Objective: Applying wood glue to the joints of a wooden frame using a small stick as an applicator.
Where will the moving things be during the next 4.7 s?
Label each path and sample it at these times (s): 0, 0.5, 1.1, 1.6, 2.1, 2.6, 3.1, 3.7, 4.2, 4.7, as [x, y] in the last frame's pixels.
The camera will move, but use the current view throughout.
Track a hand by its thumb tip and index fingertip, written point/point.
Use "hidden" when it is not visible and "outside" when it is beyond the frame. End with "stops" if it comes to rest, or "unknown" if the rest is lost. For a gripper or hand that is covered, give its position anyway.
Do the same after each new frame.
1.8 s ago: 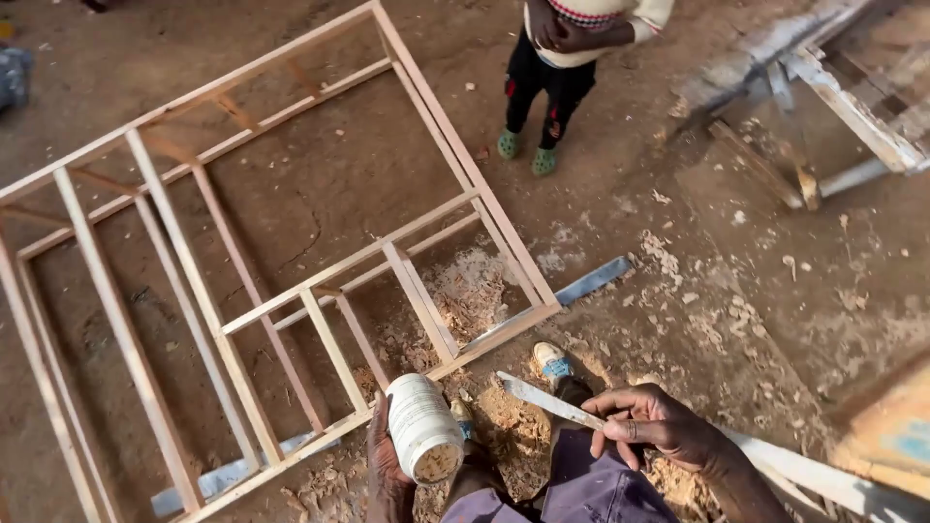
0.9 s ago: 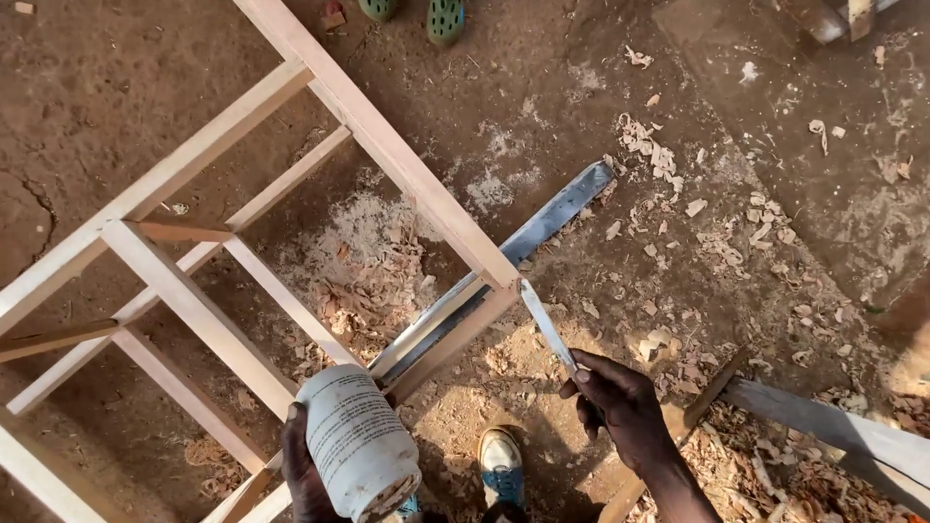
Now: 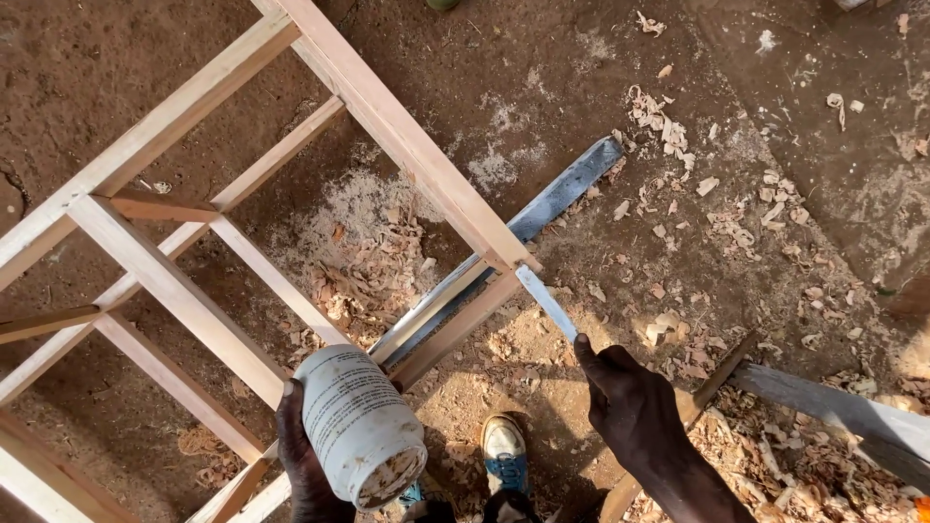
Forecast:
thin flat applicator blade: [554, 309] [551, 324] [550, 290] [573, 307] [564, 298] [553, 315] [554, 306] [525, 322] [530, 306] [529, 314]
left hand: [334, 419]/[299, 389] [291, 374]/[331, 351] [298, 378]/[332, 356] [286, 394]/[335, 354] [291, 381]/[348, 350] [298, 386]/[341, 356] [291, 383]/[337, 359] [293, 383]/[345, 352] [299, 388]/[333, 360] [299, 382]/[343, 351]
right hand: [597, 385]/[578, 333] [609, 390]/[592, 408] [599, 352]/[591, 357] [630, 366]/[606, 339] [597, 345]/[583, 315] [583, 369]/[571, 331] [577, 367]/[575, 329] [523, 400]/[517, 385] [535, 365]/[535, 368] [548, 361]/[540, 341]

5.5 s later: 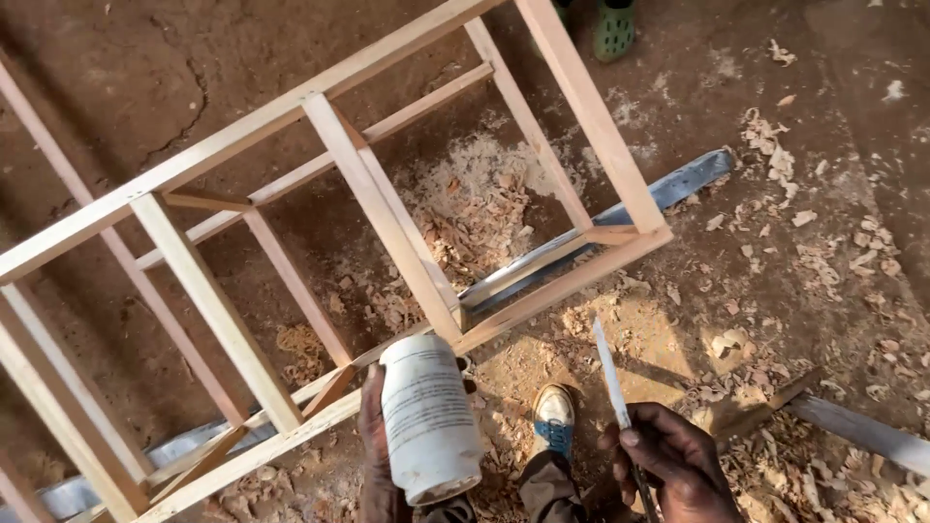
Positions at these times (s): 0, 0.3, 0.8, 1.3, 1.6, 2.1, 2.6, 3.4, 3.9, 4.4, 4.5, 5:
white plastic glue jar: [432, 418] [328, 433] [332, 420] [334, 419] [333, 415] [332, 419] [331, 414] [327, 411] [332, 410] stops
thin flat applicator blade: [615, 389] [505, 385] [480, 380] [490, 377] [489, 376] [493, 368] [507, 370] [504, 351] [491, 343] [473, 354] [482, 352] [508, 343]
left hand: [389, 385]/[387, 362] [271, 399]/[296, 387] [276, 389]/[294, 375] [275, 384]/[298, 373] [275, 383]/[293, 370] [272, 382]/[305, 366] [272, 382]/[303, 363] [272, 373]/[304, 356] [272, 373]/[305, 358] [274, 372]/[309, 352] [277, 374]/[308, 355] [272, 381]/[312, 363]
right hand: [625, 436]/[616, 423] [526, 416]/[522, 457] [497, 407]/[498, 426] [506, 406]/[513, 405] [505, 402]/[524, 431] [508, 391]/[509, 395] [527, 400]/[538, 408] [525, 361]/[549, 382] [513, 353]/[535, 368] [495, 361]/[516, 382] [506, 359]/[527, 378] [540, 367]/[543, 364]

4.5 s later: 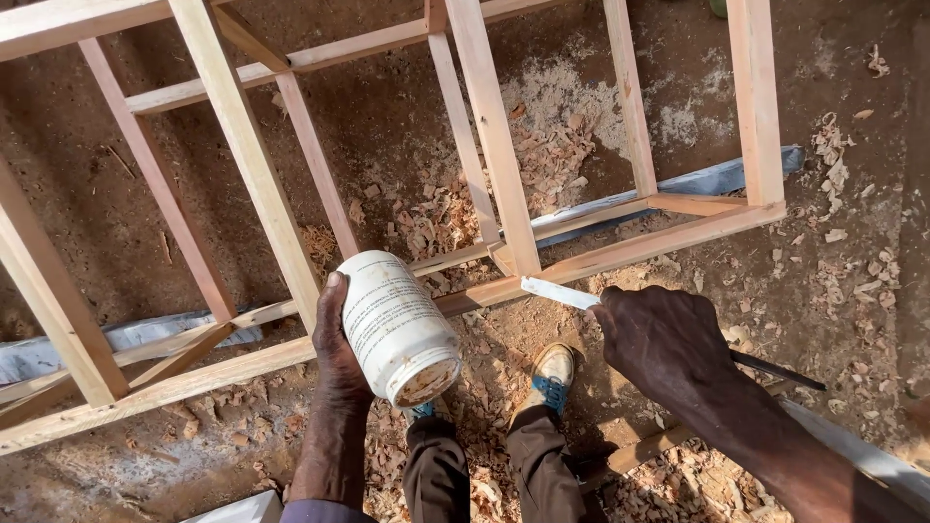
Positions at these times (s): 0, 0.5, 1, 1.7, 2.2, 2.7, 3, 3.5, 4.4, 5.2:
thin flat applicator blade: [570, 296] [612, 291] [573, 108] outside outside outside outside outside outside outside
left hand: [343, 274]/[371, 260] [331, 282]/[363, 271] [345, 278]/[378, 280] [353, 282]/[383, 291] [350, 283]/[379, 303] [350, 281]/[379, 296] [349, 278]/[373, 303] [345, 280]/[376, 280] [345, 280]/[376, 277] [347, 275]/[379, 298]
right hand: [602, 309]/[616, 333] [653, 323]/[646, 322] [623, 136]/[597, 95] outside outside outside outside outside outside outside

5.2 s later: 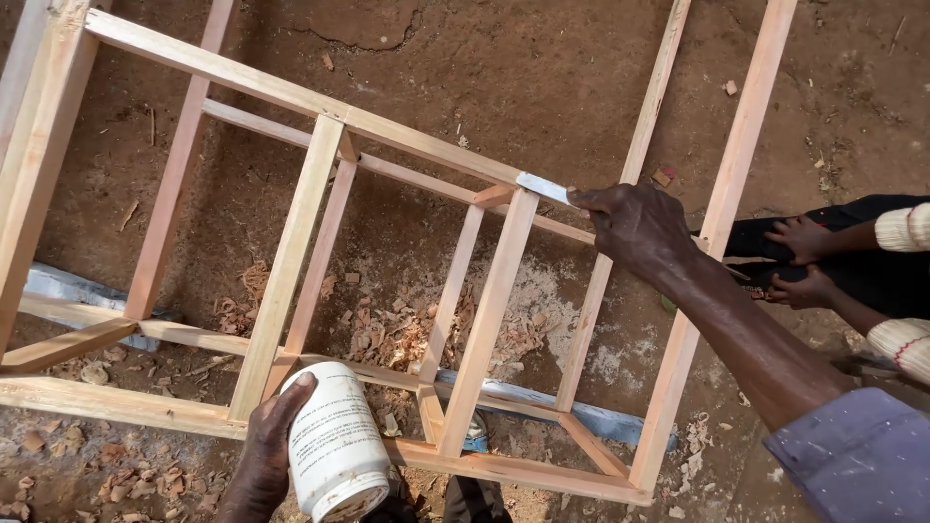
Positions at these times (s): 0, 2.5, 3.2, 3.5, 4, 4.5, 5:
white plastic glue jar: [336, 442] [296, 398] [343, 430] stops
thin flat applicator blade: [551, 190] [647, 423] [438, 253] [379, 149] [377, 149] [375, 135] [378, 135]
left hand: [311, 380]/[321, 410] [357, 439]/[360, 411] [322, 372]/[337, 392] [327, 372]/[332, 393] stops
right hand: [601, 212]/[570, 192] [664, 454]/[646, 426] [473, 287]/[458, 260] [410, 182]/[398, 156] [414, 184]/[397, 156] [427, 156]/[402, 144] [426, 154]/[403, 147]

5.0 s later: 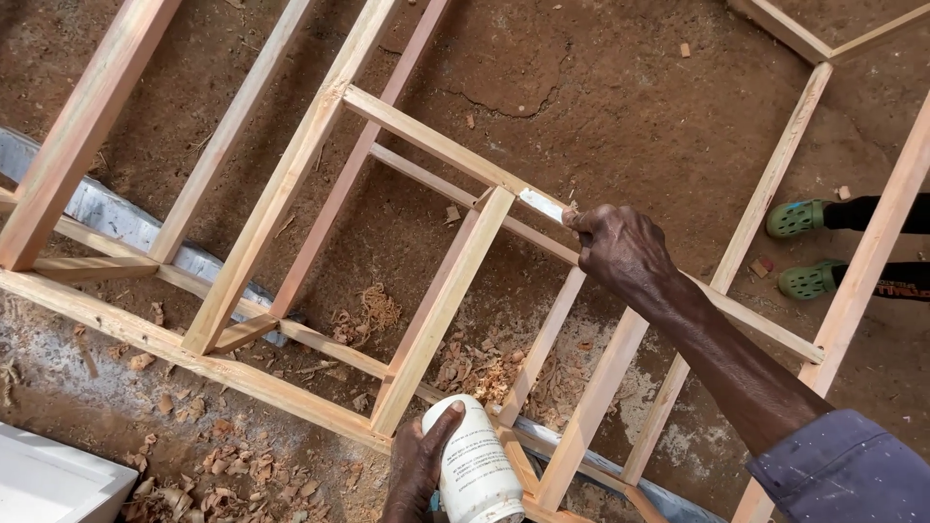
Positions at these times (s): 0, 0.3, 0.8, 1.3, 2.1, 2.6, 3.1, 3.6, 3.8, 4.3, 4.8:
thin flat applicator blade: [549, 208] [540, 197] [542, 201] [537, 189] [547, 198] [536, 192] [535, 193] [559, 210] [564, 222] [550, 210] [553, 206]
right hand: [592, 232]/[568, 221] [582, 224]/[561, 212] [585, 212]/[562, 206] [572, 220]/[556, 200] [590, 223]/[569, 205] [581, 218]/[555, 205] [578, 219]/[556, 203] [611, 215]/[589, 216] [604, 243]/[587, 222] [568, 236]/[563, 219] [583, 232]/[573, 210]

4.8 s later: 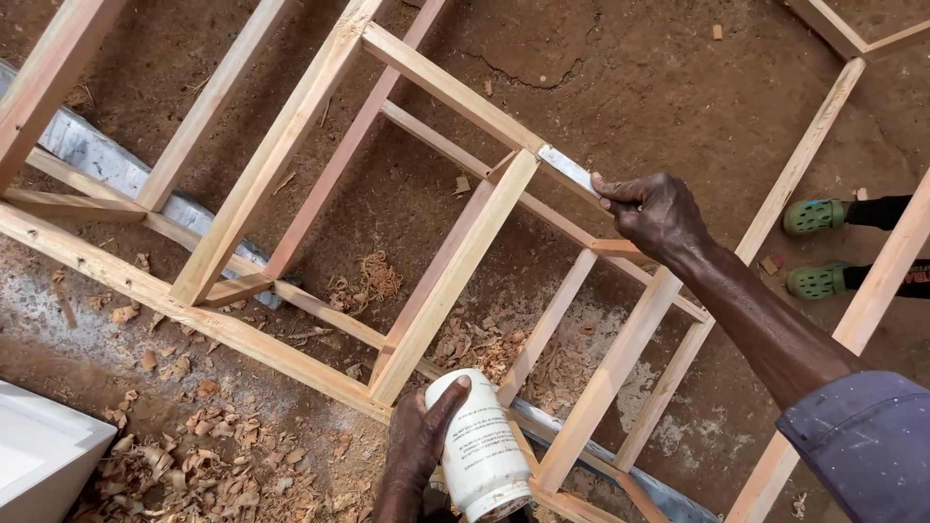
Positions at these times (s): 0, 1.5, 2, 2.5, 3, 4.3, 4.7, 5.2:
white plastic glue jar: [478, 445] [478, 443] [479, 445] [476, 443] [478, 442] outside [248, 461] [275, 369]
thin flat applicator blade: [574, 173] [566, 153] [575, 146] [577, 130] [601, 210] outside [416, 489] [362, 468]
left hand: [466, 378]/[458, 396] [466, 379]/[458, 397] [466, 380]/[457, 391] [466, 380]/[460, 390] [468, 381]/[457, 389] outside [232, 397]/[244, 409] [278, 301]/[294, 312]
right hand: [603, 203]/[595, 179] [617, 167]/[583, 153] [623, 160]/[586, 145] [623, 133]/[592, 138] [644, 219]/[620, 216] outside outside [352, 500]/[334, 508]

